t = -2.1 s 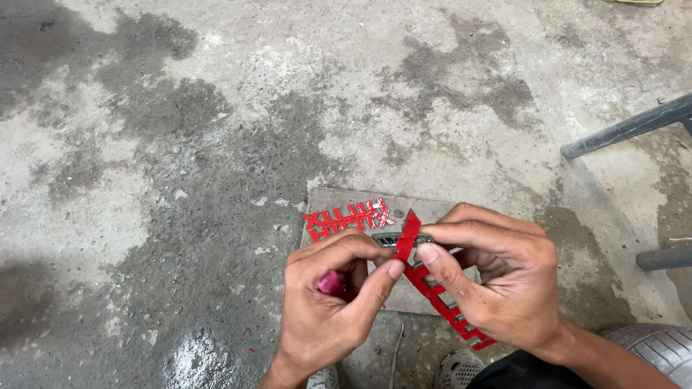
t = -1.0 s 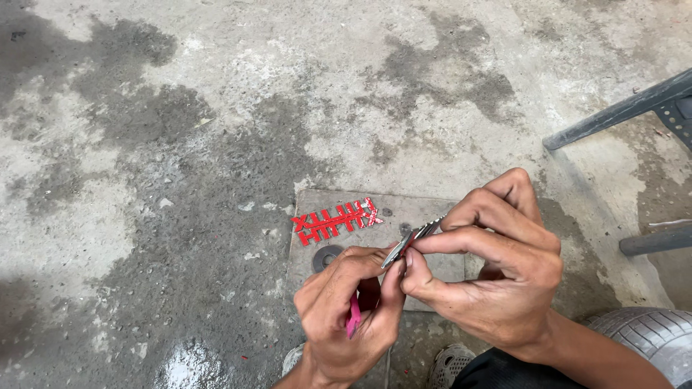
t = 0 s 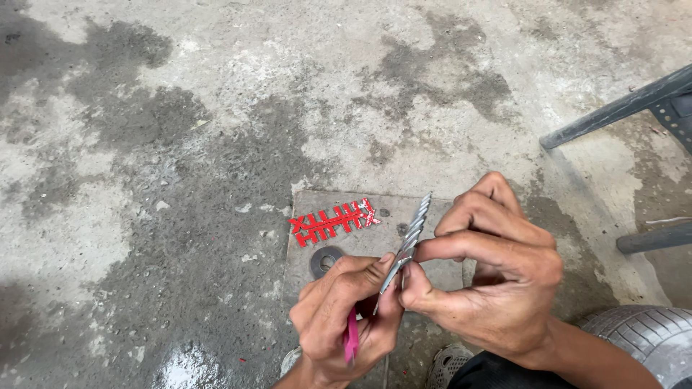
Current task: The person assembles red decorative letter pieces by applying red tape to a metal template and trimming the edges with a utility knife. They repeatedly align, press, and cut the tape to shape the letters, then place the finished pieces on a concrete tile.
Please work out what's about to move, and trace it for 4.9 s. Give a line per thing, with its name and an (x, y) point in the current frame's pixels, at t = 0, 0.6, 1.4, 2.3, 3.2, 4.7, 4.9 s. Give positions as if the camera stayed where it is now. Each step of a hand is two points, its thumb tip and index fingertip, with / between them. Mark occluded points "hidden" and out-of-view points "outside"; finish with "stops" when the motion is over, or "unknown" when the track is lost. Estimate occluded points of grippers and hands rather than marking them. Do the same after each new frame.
chrome letter emblem with red tape backing: (408, 243) (376, 270) (389, 300) (387, 292) (377, 298) (388, 286) (384, 284)
pink utility knife: (351, 333) (318, 347) (291, 306) (317, 315) (316, 326) (339, 338) (328, 327)
left hand: (392, 271)/(381, 265) (357, 280)/(334, 295) (341, 278)/(326, 295) (367, 286)/(345, 299) (363, 297)/(343, 310) (378, 299)/(354, 308) (374, 294)/(351, 305)
right hand: (402, 270)/(422, 250) (419, 246)/(426, 237) (414, 224)/(405, 216) (390, 272)/(386, 248) (379, 286)/(377, 279) (386, 276)/(401, 266) (386, 282)/(410, 262)

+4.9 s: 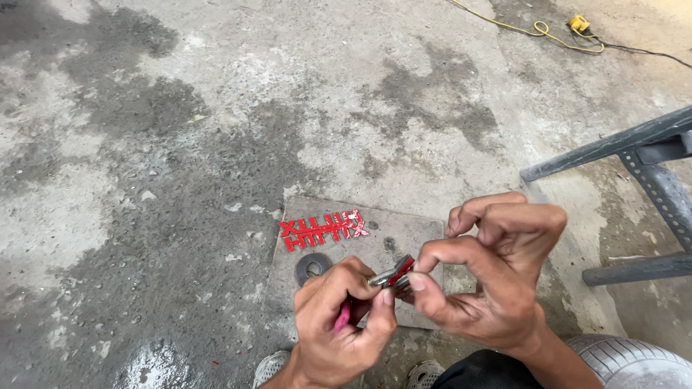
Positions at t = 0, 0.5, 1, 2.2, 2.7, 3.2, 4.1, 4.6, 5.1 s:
chrome letter emblem with red tape backing: (400, 278) (413, 281) (431, 275) (448, 270) (473, 264) (482, 266) (474, 266) (481, 265) (479, 274)
pink utility knife: (343, 316) (332, 281) (343, 285) (369, 272) (374, 269) (386, 271) (375, 275) (385, 269) (374, 276)
left hand: (387, 288)/(367, 296) (364, 271)/(347, 253) (359, 284)/(358, 269) (398, 265)/(387, 251) (407, 260)/(391, 252) (411, 262)/(401, 259) (410, 254)/(398, 250) (411, 257)/(403, 251) (402, 264)/(392, 259)
right hand: (405, 275)/(427, 258) (405, 266)/(401, 253) (395, 283)/(401, 274) (412, 265)/(417, 248) (418, 263)/(423, 245) (424, 265)/(431, 244) (424, 260)/(431, 240) (424, 261)/(432, 239) (435, 265)/(424, 242)

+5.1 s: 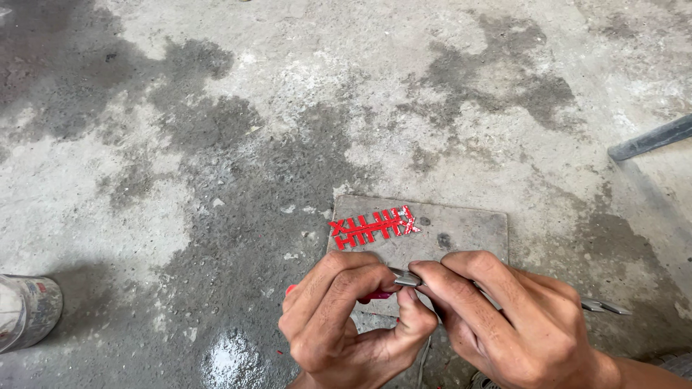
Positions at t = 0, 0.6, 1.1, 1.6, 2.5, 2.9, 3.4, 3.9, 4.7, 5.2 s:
chrome letter emblem with red tape backing: (489, 294) (469, 276) (467, 296) (477, 292) (549, 291) (550, 292) (521, 285) (508, 276) (444, 302) (433, 304)
pink utility knife: (370, 294) (317, 281) (349, 298) (344, 285) hidden hidden hidden hidden (345, 313) (353, 319)
left hand: (402, 281)/(387, 277) (344, 262)/(332, 258) (396, 285)/(385, 269) (366, 272)/(367, 251) (420, 273)/(412, 270) (418, 265)/(403, 273) (409, 261)/(399, 256) (430, 279)/(418, 274) (389, 283)/(380, 280) (390, 292)/(378, 289)
right hand: (446, 279)/(427, 257) (441, 262)/(447, 247) (419, 283)/(422, 267) (421, 280)/(425, 262) (465, 267)/(440, 234) (462, 266)/(439, 233) (445, 260)/(438, 236) (442, 261)/(441, 241) (399, 288)/(407, 267) (400, 287)/(409, 273)

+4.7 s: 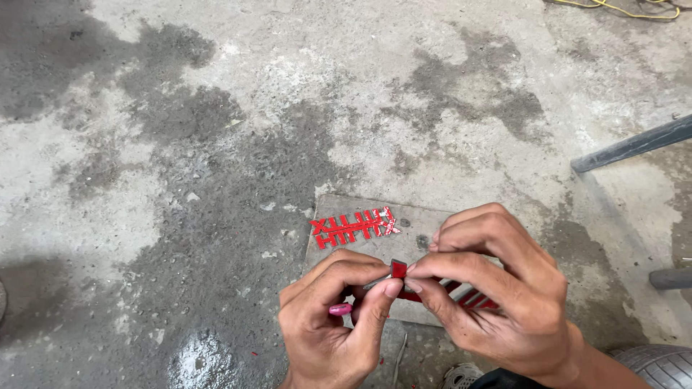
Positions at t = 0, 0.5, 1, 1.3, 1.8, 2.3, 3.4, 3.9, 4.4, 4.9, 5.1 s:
chrome letter emblem with red tape backing: (454, 294) (443, 296) (422, 296) (427, 307) (420, 283) (471, 242) (455, 284) (438, 285) (441, 279) (452, 274) (459, 275)
pink utility knife: (342, 309) (347, 315) (348, 315) (339, 310) (343, 281) hidden (408, 248) stops
roll of red and dark gray tape: (346, 265) (346, 265) (346, 265) (346, 265) (346, 265) (346, 265) (388, 288) (399, 306) (401, 285) (412, 279) (415, 276)
left hand: (396, 276)/(387, 273) (398, 285)/(386, 282) (403, 288)/(392, 282) (392, 287)/(383, 286) (388, 260)/(385, 258) (400, 238)/(403, 232) (396, 281)/(399, 263) (400, 306)/(398, 283) (388, 278)/(385, 276) (391, 295)/(408, 280) (400, 308)/(409, 296)
right hand: (408, 281)/(420, 258) (409, 280)/(421, 265) (416, 276)/(419, 275) (486, 236)/(475, 259) (418, 264)/(396, 237) (449, 211)/(442, 203) (439, 260)/(424, 261) (412, 288)/(407, 271) (421, 276)/(421, 260) (429, 272)/(436, 268) (433, 270)/(443, 270)

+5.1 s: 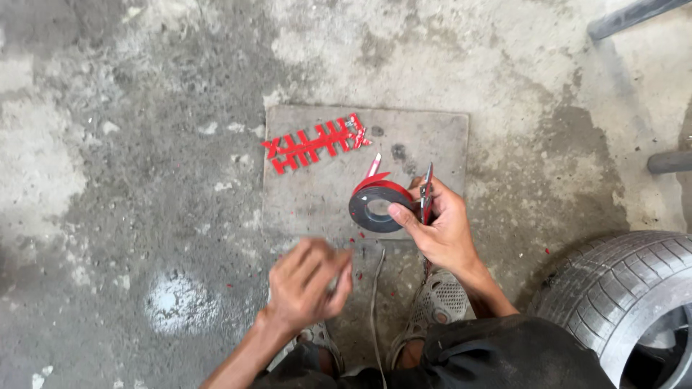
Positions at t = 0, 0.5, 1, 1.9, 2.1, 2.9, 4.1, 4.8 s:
chrome letter emblem with red tape backing: (426, 210) (421, 214) (421, 212) (419, 207) (418, 208) (419, 209) (405, 207) (409, 223)
roll of red and dark gray tape: (379, 205) (375, 216) (375, 213) (373, 206) (373, 206) (374, 200) (363, 206) (331, 241)
left hand: (348, 263)/(356, 251) (346, 217)/(344, 208) (353, 222)/(357, 211) (352, 226)/(340, 213) (353, 221)/(345, 212) (355, 215)/(342, 204) (296, 192)/(318, 190) (314, 227)/(324, 224)
right hand: (394, 207)/(407, 205) (387, 218)/(401, 217) (388, 217)/(400, 215) (388, 206)/(403, 205) (387, 206)/(399, 205) (389, 199)/(404, 200) (375, 205)/(389, 203) (387, 220)/(382, 206)

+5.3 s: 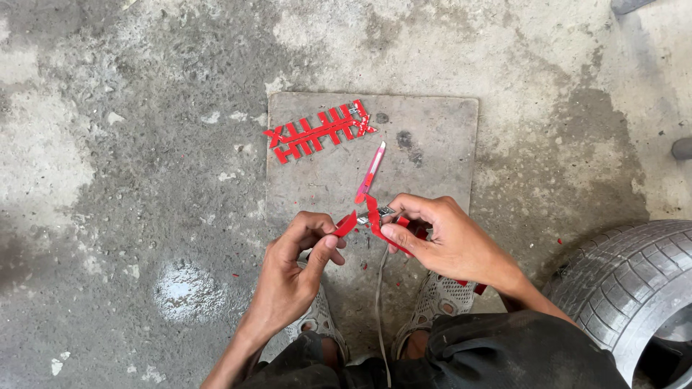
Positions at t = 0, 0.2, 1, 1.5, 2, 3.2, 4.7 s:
chrome letter emblem with red tape backing: (413, 236) (411, 235) (399, 225) (398, 222) (397, 223) (402, 232) (407, 197)
roll of red and dark gray tape: (322, 240) (316, 242) (309, 252) (303, 250) (308, 244) (319, 249) (332, 202)
left hand: (336, 238)/(334, 233) (330, 239)/(329, 232) (341, 239)/(334, 239) (341, 236)/(339, 231) (343, 229)/(341, 227) (352, 238)/(349, 237) (345, 208)/(357, 176)
right hand: (384, 232)/(388, 230) (383, 234)/(385, 231) (371, 232)/(371, 222) (372, 229)/(373, 217) (374, 233)/(375, 223) (369, 231)/(385, 232) (384, 200)/(385, 200)

